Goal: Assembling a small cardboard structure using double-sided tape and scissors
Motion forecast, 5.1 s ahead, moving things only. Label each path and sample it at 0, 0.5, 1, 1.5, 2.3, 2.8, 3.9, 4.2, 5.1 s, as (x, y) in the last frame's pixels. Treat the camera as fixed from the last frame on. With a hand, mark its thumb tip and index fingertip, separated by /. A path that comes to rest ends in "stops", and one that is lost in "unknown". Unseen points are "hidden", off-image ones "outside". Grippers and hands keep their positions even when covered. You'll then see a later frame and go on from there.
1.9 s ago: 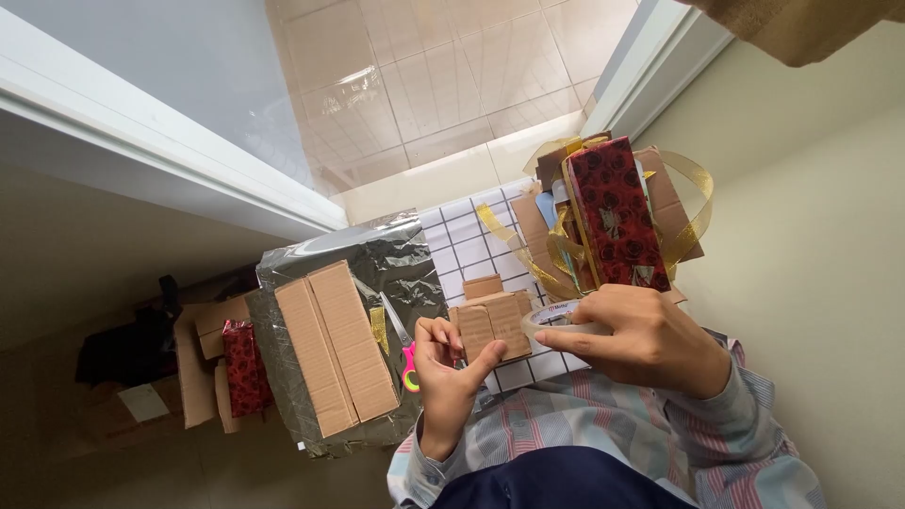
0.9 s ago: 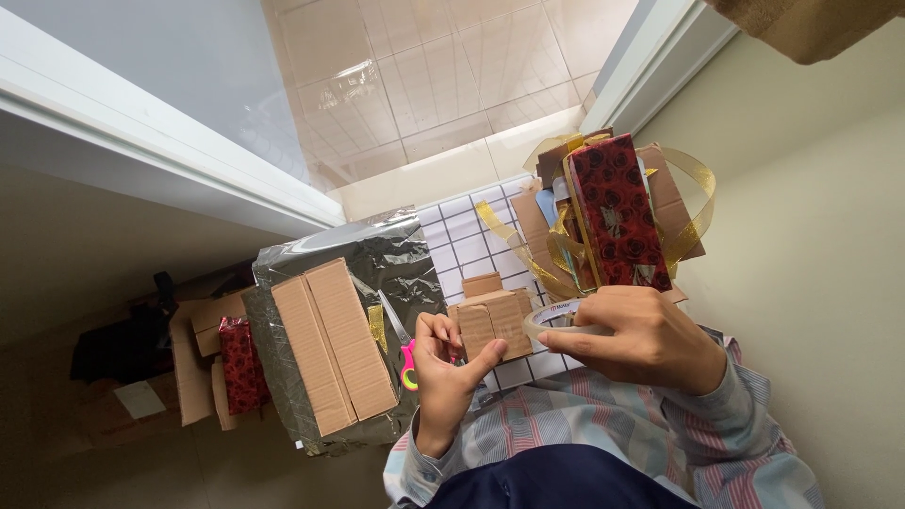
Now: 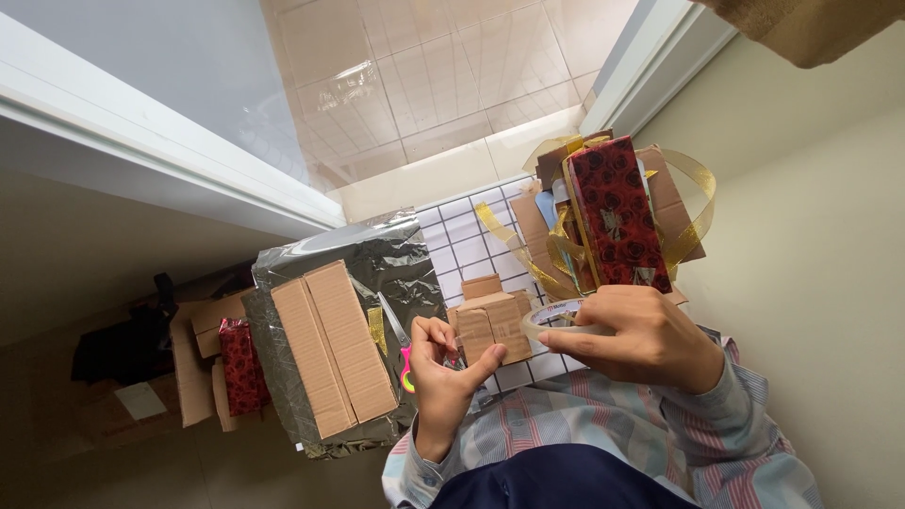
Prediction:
right hand: (560, 337)/(543, 336) (566, 341)/(545, 334) (564, 335)/(545, 333) (561, 329)/(551, 328) (538, 336)/(511, 329) (532, 333)/(506, 326) (531, 334)/(505, 330) (528, 340)/(511, 336) (535, 334)/(503, 331)

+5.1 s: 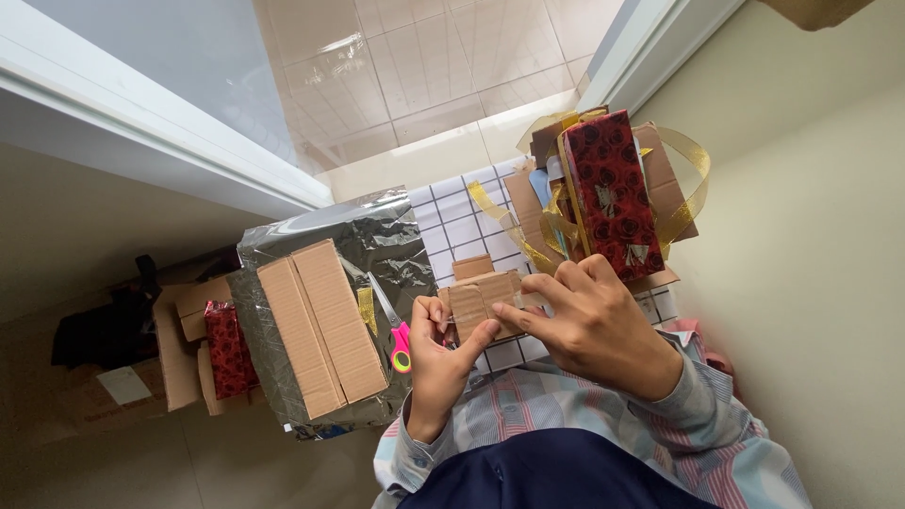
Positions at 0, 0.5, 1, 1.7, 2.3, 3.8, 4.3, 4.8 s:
left hand: (491, 321)/(443, 323) (489, 319)/(443, 326) (489, 320)/(443, 324) (490, 320)/(442, 322) (458, 309)/(443, 323) (448, 310)/(446, 325) stops
right hand: (530, 308)/(497, 305) (531, 307)/(497, 304) (526, 308)/(497, 301) (529, 305)/(496, 300) (532, 308)/(497, 301) (537, 298)/(502, 299) (537, 297)/(512, 297) (502, 342)/(475, 308)

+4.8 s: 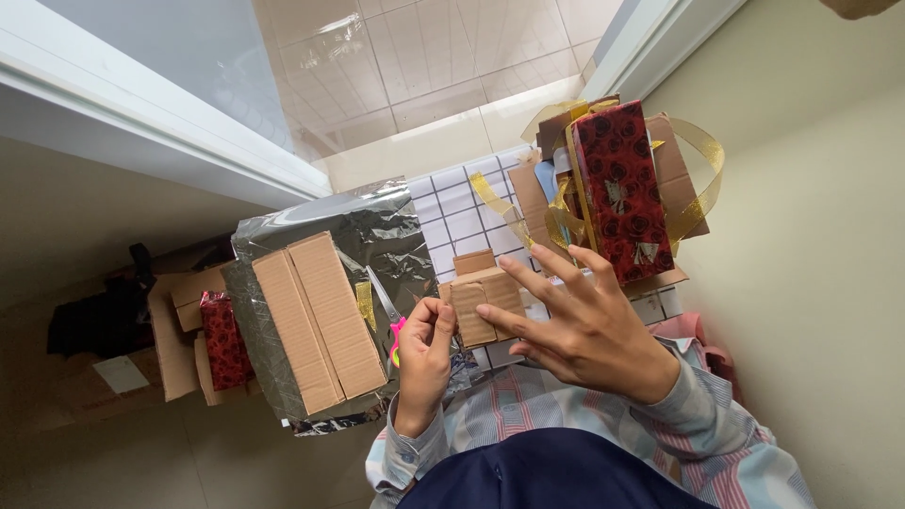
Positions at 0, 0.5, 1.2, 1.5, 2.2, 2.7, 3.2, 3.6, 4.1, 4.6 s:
right hand: (507, 346)/(479, 311) (497, 344)/(478, 313) (507, 343)/(492, 306) (502, 335)/(493, 307) (489, 340)/(489, 308) (489, 349)/(489, 311) (484, 343)/(472, 316) (480, 348)/(466, 316) (476, 344)/(465, 320) (504, 345)/(490, 307)

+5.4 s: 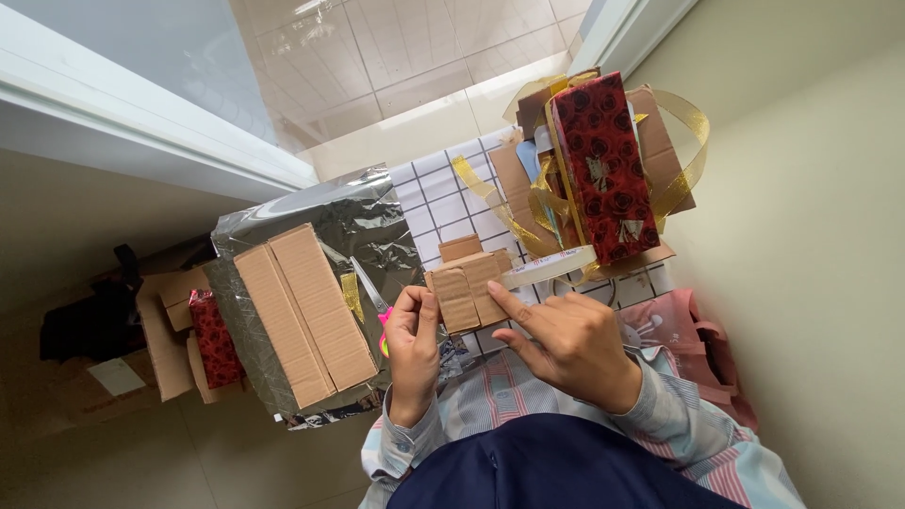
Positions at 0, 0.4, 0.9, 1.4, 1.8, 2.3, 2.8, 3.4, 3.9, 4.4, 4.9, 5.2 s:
small folded cardboard box: (470, 288) (468, 288) (457, 295) (462, 294) (467, 300) (421, 320) (397, 336) (396, 341) (390, 357) stops
left hand: (427, 291)/(440, 307) (428, 289)/(439, 308) (429, 290)/(440, 308) (430, 290)/(439, 309) (466, 303)/(461, 318) (471, 317)/(461, 331) (451, 312)/(442, 330) (461, 344)/(421, 290) (467, 363)/(430, 306) stops
right hand: (500, 331)/(489, 288) (502, 330)/(490, 287) (453, 362)/(431, 262) (457, 339)/(439, 270) (496, 348)/(470, 275) (477, 360)/(476, 276) (461, 355)/(456, 292) (474, 360)/(467, 296) (475, 371)/(464, 316) (476, 364)/(461, 334) (476, 368)/(459, 338) (475, 374)/(467, 334)

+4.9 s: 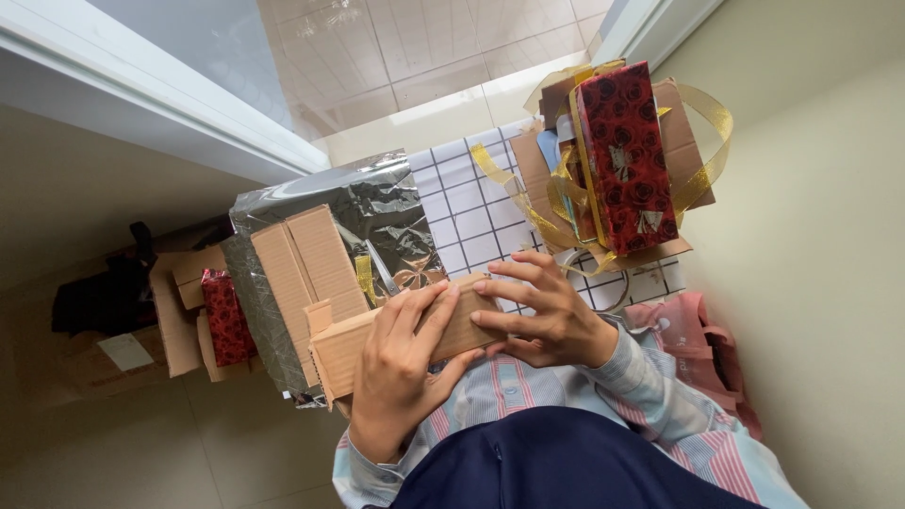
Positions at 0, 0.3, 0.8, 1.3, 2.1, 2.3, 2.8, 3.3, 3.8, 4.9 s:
left hand: (481, 346)/(452, 288) (476, 347)/(452, 288) (476, 343)/(447, 286) (469, 345)/(443, 289) (461, 344)/(436, 287) (462, 343)/(437, 286) (467, 345)/(442, 287) stops
right hand: (491, 349)/(476, 319) (490, 355)/(484, 315) (485, 349)/(467, 312) (481, 348)/(473, 324) (470, 354)/(468, 317) (470, 350)/(465, 317) (477, 356)/(472, 315) (481, 366)/(483, 318) stops

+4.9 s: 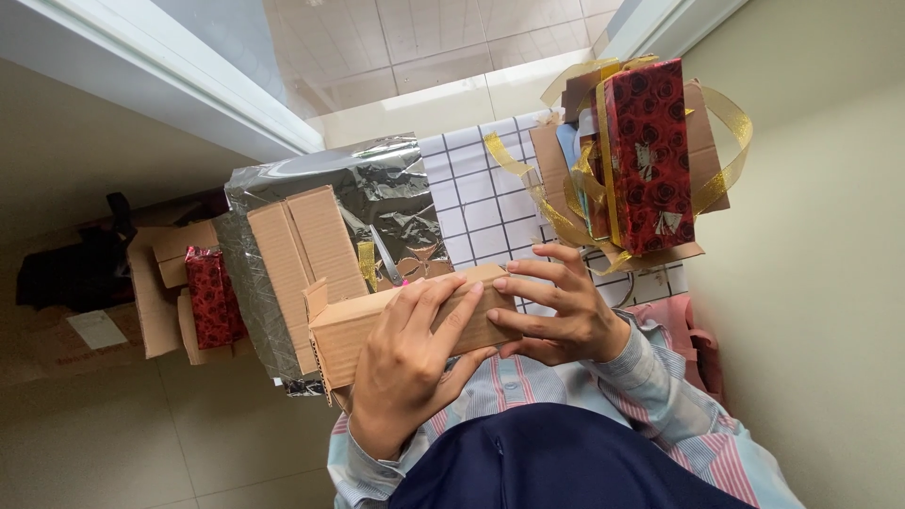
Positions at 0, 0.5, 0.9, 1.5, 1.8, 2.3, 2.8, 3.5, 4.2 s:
left hand: (493, 340)/(476, 285) (489, 348)/(475, 288) (491, 347)/(475, 285) (486, 345)/(469, 284) (482, 342)/(466, 281) (479, 344)/(462, 284) (475, 343)/(458, 282) (479, 344)/(459, 280) (489, 334)/(459, 268)
right hand: (504, 355)/(491, 316) (499, 364)/(501, 320) (505, 362)/(500, 317) (500, 361)/(495, 317) (494, 356)/(484, 314) (493, 360)/(493, 320) (486, 354)/(478, 320) (491, 360)/(483, 312) (498, 352)/(512, 293)

